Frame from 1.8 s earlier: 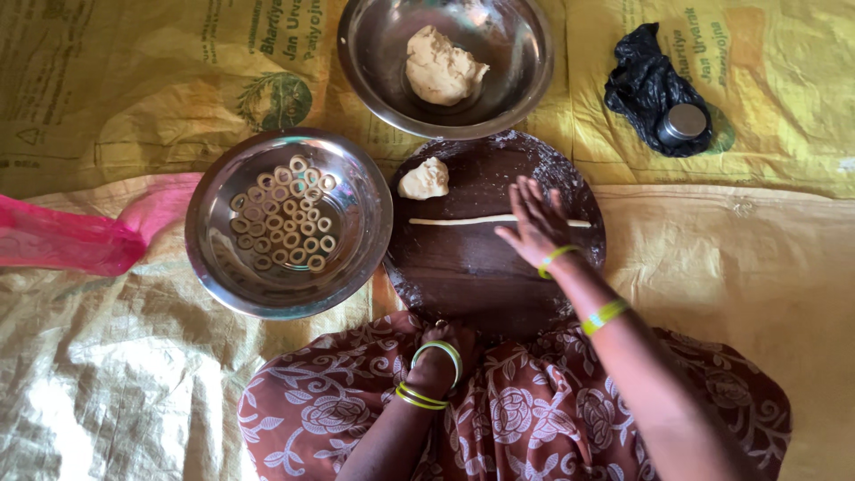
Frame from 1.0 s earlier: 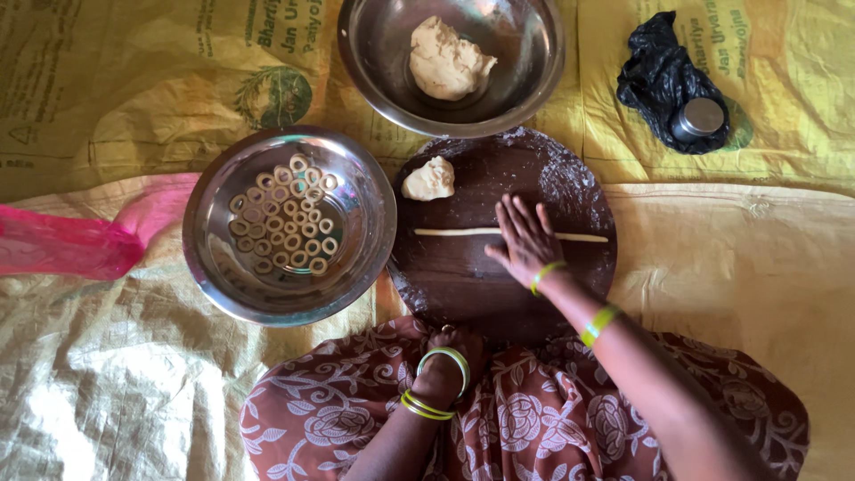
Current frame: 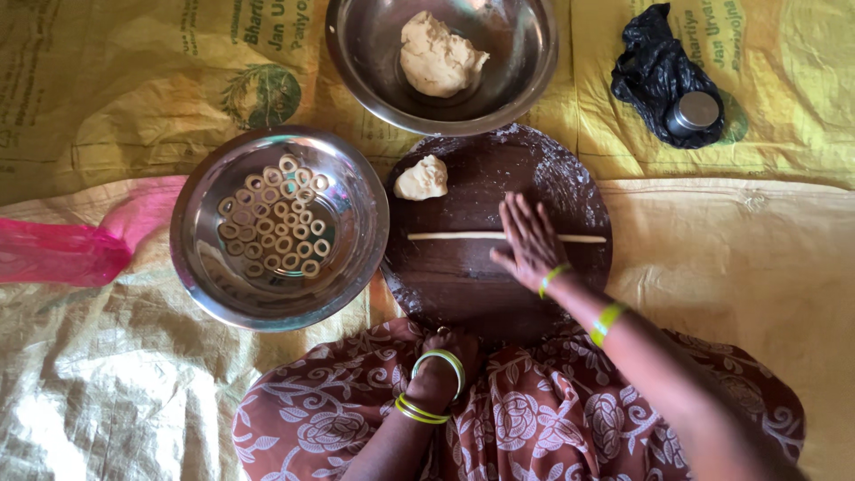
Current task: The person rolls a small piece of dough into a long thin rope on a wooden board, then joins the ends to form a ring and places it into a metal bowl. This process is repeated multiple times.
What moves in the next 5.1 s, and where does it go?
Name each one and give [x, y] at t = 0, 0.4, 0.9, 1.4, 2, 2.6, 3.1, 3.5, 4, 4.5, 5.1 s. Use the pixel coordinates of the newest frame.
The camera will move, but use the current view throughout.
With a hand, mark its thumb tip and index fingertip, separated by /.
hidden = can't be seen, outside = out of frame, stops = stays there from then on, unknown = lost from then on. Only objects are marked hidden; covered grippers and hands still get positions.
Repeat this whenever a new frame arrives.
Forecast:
thin dough rope: [502, 235] [506, 254] [508, 248] [511, 246] [521, 280] [504, 280] [485, 251] [479, 242] [479, 251] [479, 264] [480, 244]
left hand: [474, 352]/[468, 348] [476, 354]/[470, 349] [477, 357]/[471, 350] [479, 360]/[471, 352] [454, 321]/[448, 309] [413, 290]/[407, 260] [447, 338]/[434, 301] [458, 328]/[435, 285] [459, 331]/[438, 291] [456, 330]/[427, 298] [459, 332]/[429, 299]
right hand: [491, 251]/[505, 201] [503, 296]/[510, 244] [503, 277]/[511, 226] [510, 271]/[516, 224] [542, 321]/[536, 276] [585, 268]/[586, 261] [511, 289]/[519, 241] [484, 264]/[496, 212] [487, 284]/[494, 231] [497, 311]/[500, 256] [494, 262]/[507, 212]

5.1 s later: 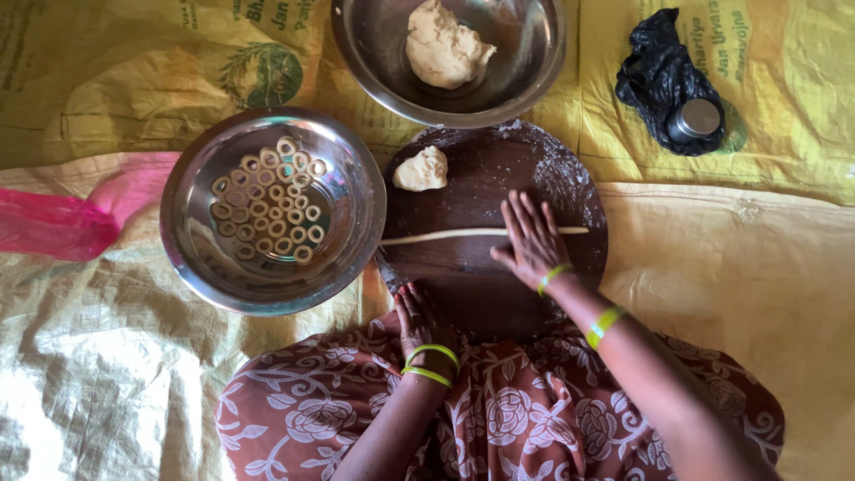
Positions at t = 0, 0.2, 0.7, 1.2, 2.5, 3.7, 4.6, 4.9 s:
thin dough rope: [478, 231] [479, 259] [479, 223] [486, 260] [486, 229] [483, 227] [473, 235] [474, 252]
left hand: [452, 319]/[423, 285] [455, 322]/[422, 286] [454, 320]/[422, 286] [456, 321]/[424, 286] [465, 322]/[451, 304] [474, 312]/[448, 295] stops
right hand: [491, 250]/[507, 200] [502, 301]/[510, 245] [498, 222]/[516, 177] [525, 304]/[531, 249] [520, 233]/[535, 187] [522, 252]/[540, 201] [520, 261]/[538, 208] [528, 288]/[543, 233]

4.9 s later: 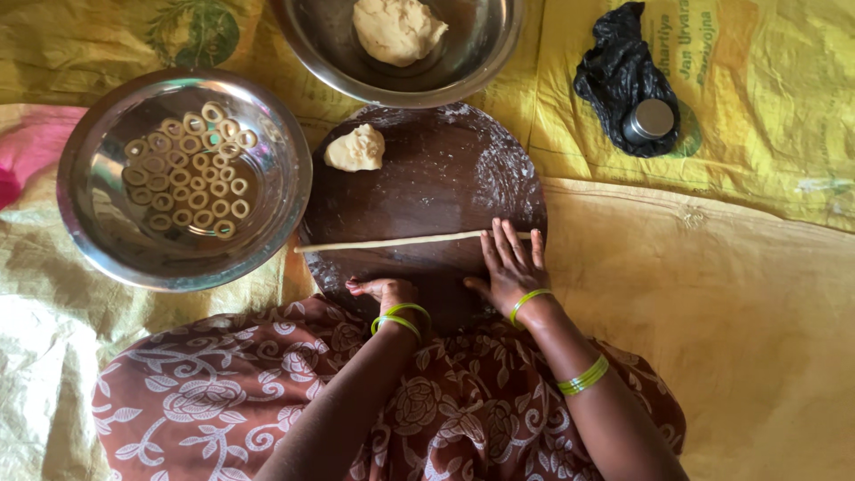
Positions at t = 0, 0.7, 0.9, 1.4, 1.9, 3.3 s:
thin dough rope: [417, 240] [424, 215] [432, 230] [437, 216] stops
right hand: [468, 280]/[488, 227] [475, 253]/[495, 199] [483, 274]/[504, 221] [484, 252]/[508, 203] [478, 243]/[502, 192] [513, 244]/[547, 191]

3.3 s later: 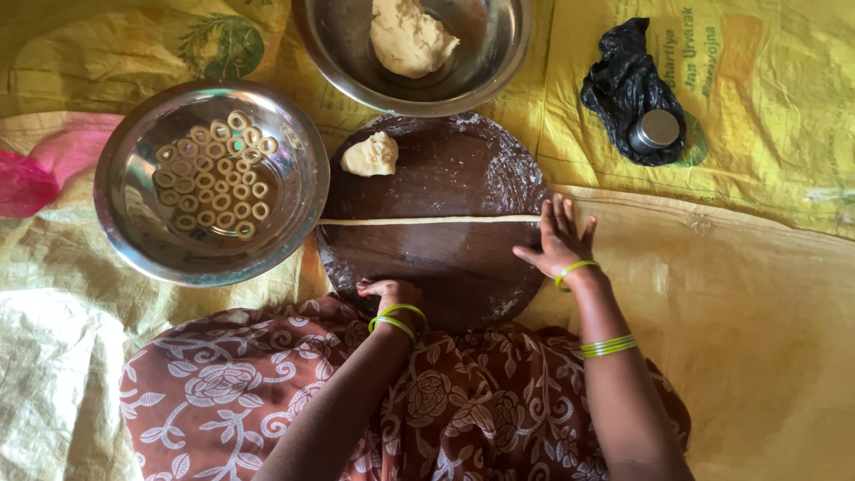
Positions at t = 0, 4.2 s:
right hand: [511, 250]/[546, 197] [489, 277]/[512, 224]

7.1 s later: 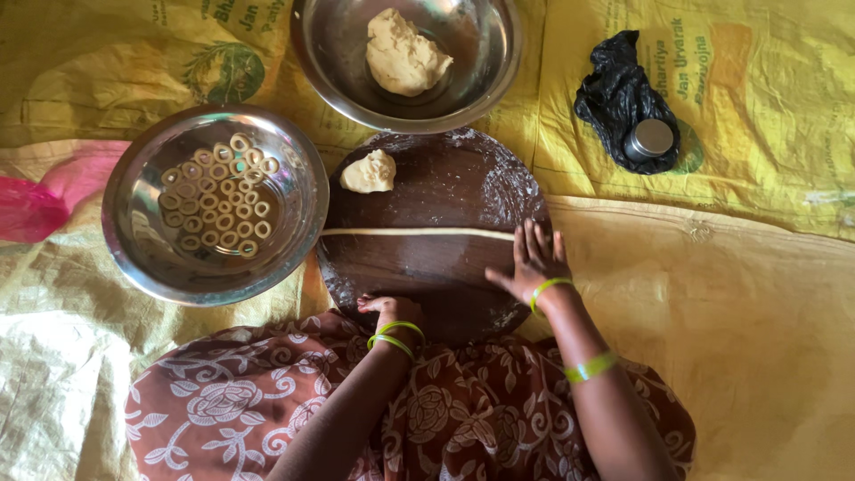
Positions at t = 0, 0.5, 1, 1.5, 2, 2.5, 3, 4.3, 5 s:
thin dough rope: [430, 231] [429, 235] [431, 234] [427, 236] [424, 239] [423, 242] [428, 240] [389, 257] [386, 255]
left hand: [413, 322]/[395, 308] [411, 320]/[396, 307] [410, 320]/[397, 308] [409, 319]/[399, 309] [409, 319]/[401, 309] [408, 318]/[402, 310] [410, 296]/[407, 290] [357, 286]/[348, 282] [386, 273]/[389, 262]
right hand: [487, 269]/[520, 223] [492, 283]/[525, 233] [504, 274]/[537, 220] [490, 275]/[516, 217] [478, 267]/[506, 212] [469, 267]/[498, 212] [522, 267]/[552, 219] [518, 257]/[535, 227] [436, 253]/[456, 202]

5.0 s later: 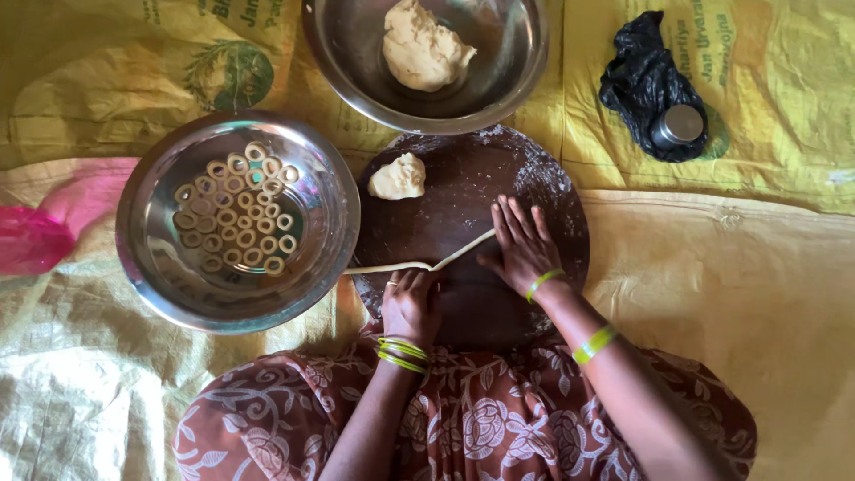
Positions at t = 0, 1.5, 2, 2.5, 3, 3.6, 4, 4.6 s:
thin dough rope: [432, 267] [433, 278] [443, 284] [440, 288] [441, 292] [437, 281] [440, 280] [432, 287]
left hand: [436, 287]/[439, 276] [416, 276]/[418, 267] [438, 320]/[435, 302] [314, 412]/[298, 378] outside/[240, 448] [290, 478]/[240, 444] [289, 475]/[242, 442] [282, 473]/[238, 442]
right hand: [479, 261]/[497, 207] [514, 287]/[525, 230] [514, 258]/[531, 207] [563, 260]/[586, 215] [535, 289]/[550, 240] [518, 298]/[529, 242] [502, 277]/[510, 222] [529, 290]/[539, 232]

